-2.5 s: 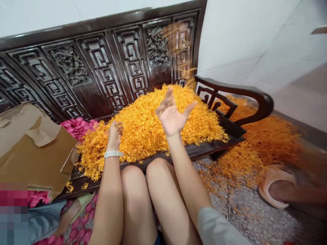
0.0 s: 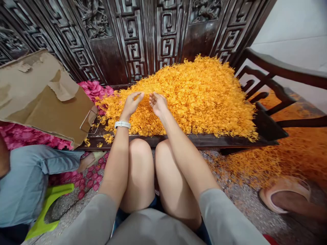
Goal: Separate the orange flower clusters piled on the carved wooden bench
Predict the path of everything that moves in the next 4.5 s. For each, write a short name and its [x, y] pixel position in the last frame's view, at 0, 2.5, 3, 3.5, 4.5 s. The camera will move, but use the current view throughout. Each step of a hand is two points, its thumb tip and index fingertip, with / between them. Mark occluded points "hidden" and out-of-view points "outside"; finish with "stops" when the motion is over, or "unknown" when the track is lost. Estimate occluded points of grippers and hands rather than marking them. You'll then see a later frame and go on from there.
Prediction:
orange flower sprig: [145, 94] [150, 96] [148, 53] [165, 90] [171, 84]
left hand: [143, 93]/[145, 95] [149, 96]/[149, 102] [153, 67]/[156, 72] [166, 89]/[166, 96] [168, 89]/[173, 87]
right hand: [152, 92]/[154, 94] [163, 83]/[166, 94] [173, 80]/[184, 74] [169, 86]/[165, 98] [169, 82]/[175, 81]

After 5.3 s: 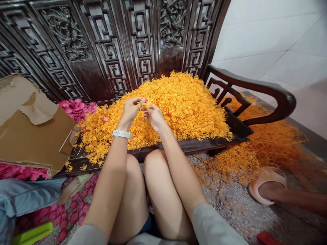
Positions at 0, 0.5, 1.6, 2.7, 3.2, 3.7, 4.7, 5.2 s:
orange flower sprig: [145, 104] [137, 105] [128, 96] [119, 102] [121, 99] [148, 103] [140, 104] [137, 103]
left hand: [147, 98]/[147, 103] [138, 100]/[138, 102] [129, 99]/[129, 100] [124, 101]/[125, 103] [123, 93]/[123, 96] [150, 104]/[148, 101] [142, 98]/[142, 102] unknown
right hand: [145, 109]/[147, 106] [137, 106]/[140, 109] [127, 128]/[140, 130] [112, 166]/[117, 165] [141, 106]/[141, 105] [151, 102]/[153, 102] [143, 105]/[146, 104] [126, 132]/[127, 132]

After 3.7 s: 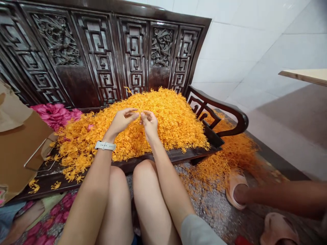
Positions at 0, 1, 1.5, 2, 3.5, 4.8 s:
orange flower sprig: [138, 112] [130, 113] [127, 111] [123, 110] [120, 111] [122, 113]
left hand: [141, 113]/[138, 110] [132, 106]/[132, 111] unknown
right hand: [141, 111]/[143, 111] [134, 113]/[135, 113] [115, 140]/[115, 140] [146, 108]/[145, 110] [123, 112]/[130, 125] [118, 125]/[123, 134]

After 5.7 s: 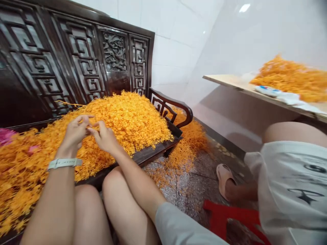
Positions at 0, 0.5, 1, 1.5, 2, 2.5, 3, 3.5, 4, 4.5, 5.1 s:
orange flower sprig: [84, 116] [91, 126] [56, 122] [91, 125] [101, 126] [90, 119] [85, 129] [93, 127] [100, 123] [99, 125] [94, 135]
left hand: [93, 116]/[93, 118] [102, 128]/[96, 126] [67, 117]/[65, 119] [95, 126]/[104, 122] [101, 135]/[108, 132] [97, 119]/[101, 113] [86, 110]/[94, 118] [100, 116]/[93, 130] [104, 114]/[97, 123] [97, 110]/[101, 123] [98, 112]/[101, 117]
right hand: [87, 129]/[93, 127] [98, 121]/[101, 126] [53, 144]/[53, 147] [111, 113]/[104, 117] [102, 123]/[103, 125] [97, 123]/[101, 124] [85, 131]/[90, 135] [105, 120]/[104, 119] [112, 117]/[111, 119] [115, 116]/[112, 117] [121, 113]/[111, 121]

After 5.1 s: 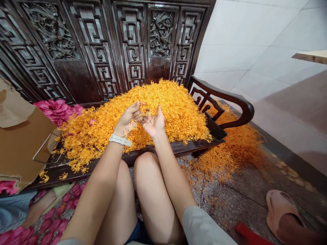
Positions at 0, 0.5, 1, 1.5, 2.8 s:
orange flower sprig: [134, 120] [131, 109] [134, 106] [131, 104] [118, 95]
left hand: [140, 99]/[142, 104] [135, 98]/[138, 96] [139, 103]/[139, 101] [133, 100]/[133, 102] [119, 95]/[118, 100]
right hand: [160, 103]/[149, 109] [153, 107]/[153, 104] [151, 106]/[151, 106] [137, 110]/[135, 112] [132, 113]/[134, 122]

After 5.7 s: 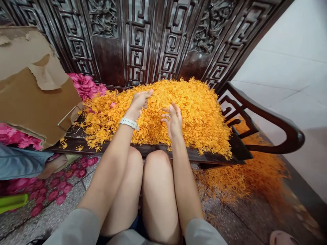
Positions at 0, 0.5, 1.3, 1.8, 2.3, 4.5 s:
orange flower sprig: [150, 97] [152, 97] [146, 90] [156, 101] [164, 108] [138, 90]
left hand: [156, 88]/[149, 97] [155, 89]/[155, 97] [146, 83]/[141, 93] [162, 99]/[156, 104] [167, 105]/[157, 110] [141, 87]/[141, 94]
right hand: [168, 107]/[169, 106] [155, 118]/[149, 118] [167, 110]/[167, 109] [171, 108]/[168, 106] [167, 110]/[169, 106] [162, 115]/[177, 106]

